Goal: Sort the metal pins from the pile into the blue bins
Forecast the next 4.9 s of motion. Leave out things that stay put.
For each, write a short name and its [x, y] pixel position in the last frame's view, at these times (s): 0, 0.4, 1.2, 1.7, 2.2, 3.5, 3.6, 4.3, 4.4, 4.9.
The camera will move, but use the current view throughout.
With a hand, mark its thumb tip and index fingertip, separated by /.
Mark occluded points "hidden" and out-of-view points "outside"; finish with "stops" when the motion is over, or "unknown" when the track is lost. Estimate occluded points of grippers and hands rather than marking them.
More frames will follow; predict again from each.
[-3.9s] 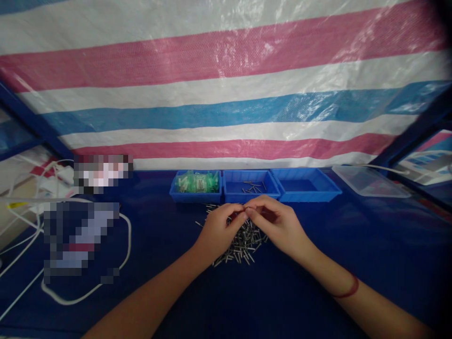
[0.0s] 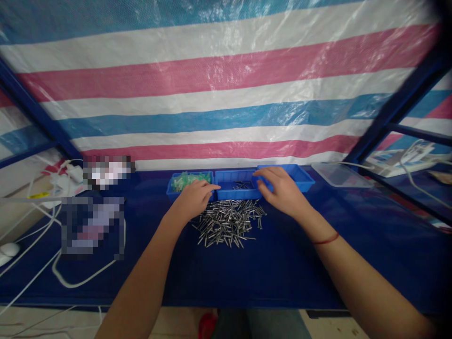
metal pin: hidden hidden hidden hidden hidden hidden hidden [257, 196] [250, 192] [244, 196]
left hand: [210, 193]/[220, 188] [220, 194]/[221, 190] [230, 197]/[233, 188] [242, 199]/[242, 198] [238, 196]/[241, 193] [238, 205]/[243, 204] [238, 205]/[243, 205] [242, 207]/[244, 201] [244, 206]/[244, 198] [240, 199]/[241, 199]
right hand: [260, 184]/[252, 177] [273, 189]/[268, 187] [267, 211]/[264, 215] [247, 199]/[244, 197] [245, 195]/[245, 193] [262, 213]/[262, 214] [263, 212]/[265, 213] [262, 200]/[260, 201] [255, 196]/[255, 197] [246, 197]/[244, 200]

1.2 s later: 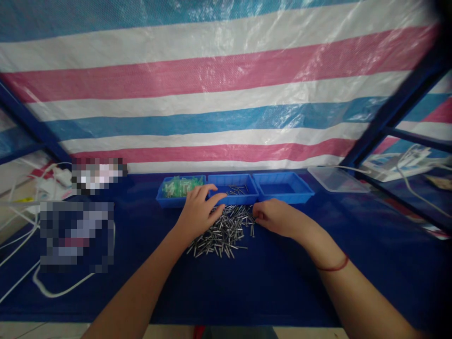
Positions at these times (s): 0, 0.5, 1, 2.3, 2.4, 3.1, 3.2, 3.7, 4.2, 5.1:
metal pin: hidden hidden hidden hidden hidden [250, 204] [243, 199] [235, 204] [237, 202] hidden
left hand: [222, 205]/[225, 196] [233, 208]/[234, 206] [230, 204]/[233, 201] [230, 213]/[235, 212] [230, 214]/[235, 213] [234, 216]/[236, 209] [236, 215]/[236, 206] [231, 207]/[232, 207] [232, 207]/[234, 207] [238, 224]/[242, 225]
right hand: [261, 219]/[258, 223] [238, 209]/[235, 206] [236, 204]/[237, 202] [255, 221]/[255, 222] [256, 221]/[259, 222] [255, 208]/[253, 210] [248, 204]/[248, 205] [237, 206]/[235, 208] [241, 206]/[241, 202] [259, 218]/[259, 219]

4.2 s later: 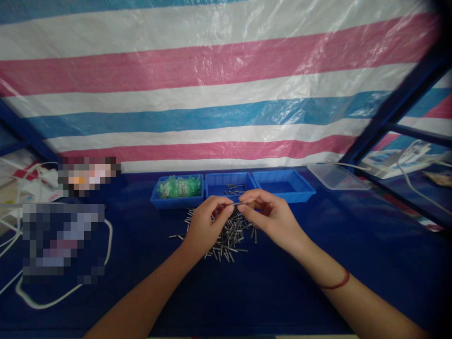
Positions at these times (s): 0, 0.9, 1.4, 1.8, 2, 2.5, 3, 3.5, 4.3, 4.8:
metal pin: hidden hidden hidden [252, 212] [238, 210] [238, 206] [243, 179] hidden hidden hidden
left hand: [231, 208]/[233, 208] [238, 226]/[241, 227] [238, 224]/[241, 225] [238, 222]/[240, 214] [237, 214]/[237, 212] [233, 210]/[233, 207] [241, 217]/[242, 206] [254, 246]/[254, 245] [230, 207]/[236, 203] [235, 211]/[237, 207]
right hand: [240, 208]/[240, 204] [259, 219]/[259, 220] [262, 222]/[257, 222] [257, 217]/[255, 221] [240, 217]/[239, 219] [240, 211]/[241, 211] [246, 186]/[244, 185] [244, 198]/[240, 188] [240, 205]/[238, 207] [238, 207]/[235, 206]

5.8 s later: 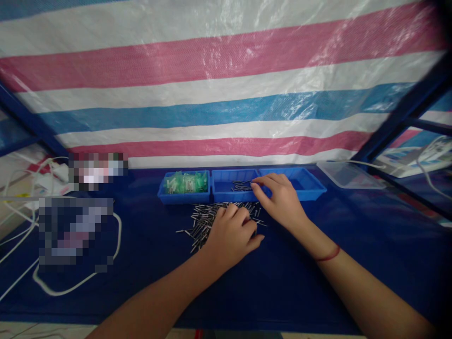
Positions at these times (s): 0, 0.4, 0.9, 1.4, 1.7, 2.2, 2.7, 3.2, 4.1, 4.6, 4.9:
left hand: [262, 237]/[251, 232] [256, 231]/[251, 233] [241, 207]/[242, 209] [242, 206]/[243, 208] [240, 206]/[238, 197] [262, 235]/[268, 226] [265, 235]/[261, 234] [237, 201]/[239, 207] [240, 206]/[240, 212] [245, 208]/[246, 216] [247, 211]/[244, 212]
right hand: [255, 186]/[252, 184] [252, 195]/[249, 196] [246, 204]/[244, 207] [246, 204]/[243, 203] [247, 196]/[243, 198] [251, 188]/[248, 187] [253, 193]/[250, 194] [240, 212]/[238, 214] [247, 209]/[249, 213] [246, 204]/[247, 207] [247, 205]/[243, 205]

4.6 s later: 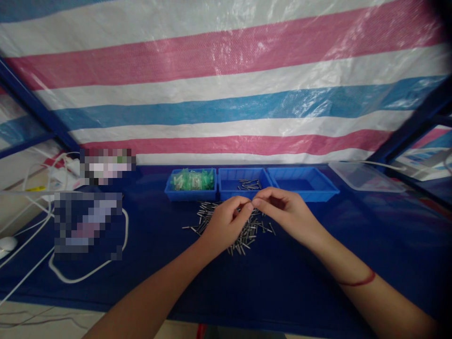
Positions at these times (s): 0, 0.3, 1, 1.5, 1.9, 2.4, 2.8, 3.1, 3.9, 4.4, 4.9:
left hand: [253, 207]/[253, 214] [255, 209]/[251, 210] [258, 220]/[257, 217] [263, 235]/[258, 235] [268, 239]/[270, 232] [269, 238]/[264, 235] [261, 226]/[259, 222] [243, 216]/[248, 215] [265, 233]/[267, 236] [262, 222]/[266, 222] [248, 199]/[247, 188]
right hand: [254, 202]/[254, 205] [255, 203]/[251, 203] [260, 179]/[258, 184] [255, 194]/[251, 196] [259, 195]/[254, 196] [260, 196]/[256, 198] [263, 193]/[258, 195] [264, 193]/[259, 195] [259, 197]/[255, 201] [263, 195]/[258, 197] [251, 203]/[250, 206]

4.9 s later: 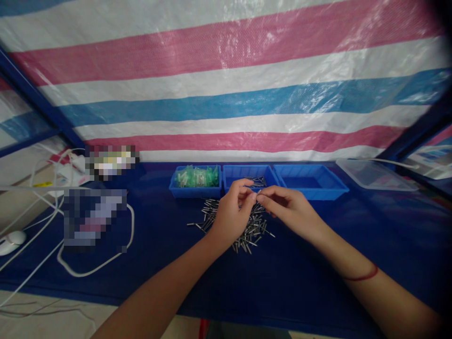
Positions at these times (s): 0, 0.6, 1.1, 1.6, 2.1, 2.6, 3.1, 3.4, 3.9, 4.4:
metal pin: [256, 195] [258, 196] [258, 195] [259, 171] hidden hidden hidden hidden hidden hidden
metal pin: hidden hidden hidden hidden hidden hidden hidden hidden [267, 209] [257, 193]
left hand: [254, 196]/[253, 184] [262, 203]/[262, 204] [258, 201]/[256, 200] [251, 199]/[249, 187] [241, 206]/[246, 204] [271, 229]/[267, 224] [270, 224]/[267, 219] [270, 224]/[266, 221] [266, 212]/[264, 211] [255, 193]/[254, 192]
right hand: [258, 199]/[257, 203] [262, 197]/[259, 198] [263, 199]/[259, 197] [263, 180]/[261, 181] [268, 186]/[265, 188] [267, 190]/[265, 193] [266, 192]/[266, 200] [265, 192]/[266, 202] [268, 192]/[266, 199] [260, 198]/[257, 198]

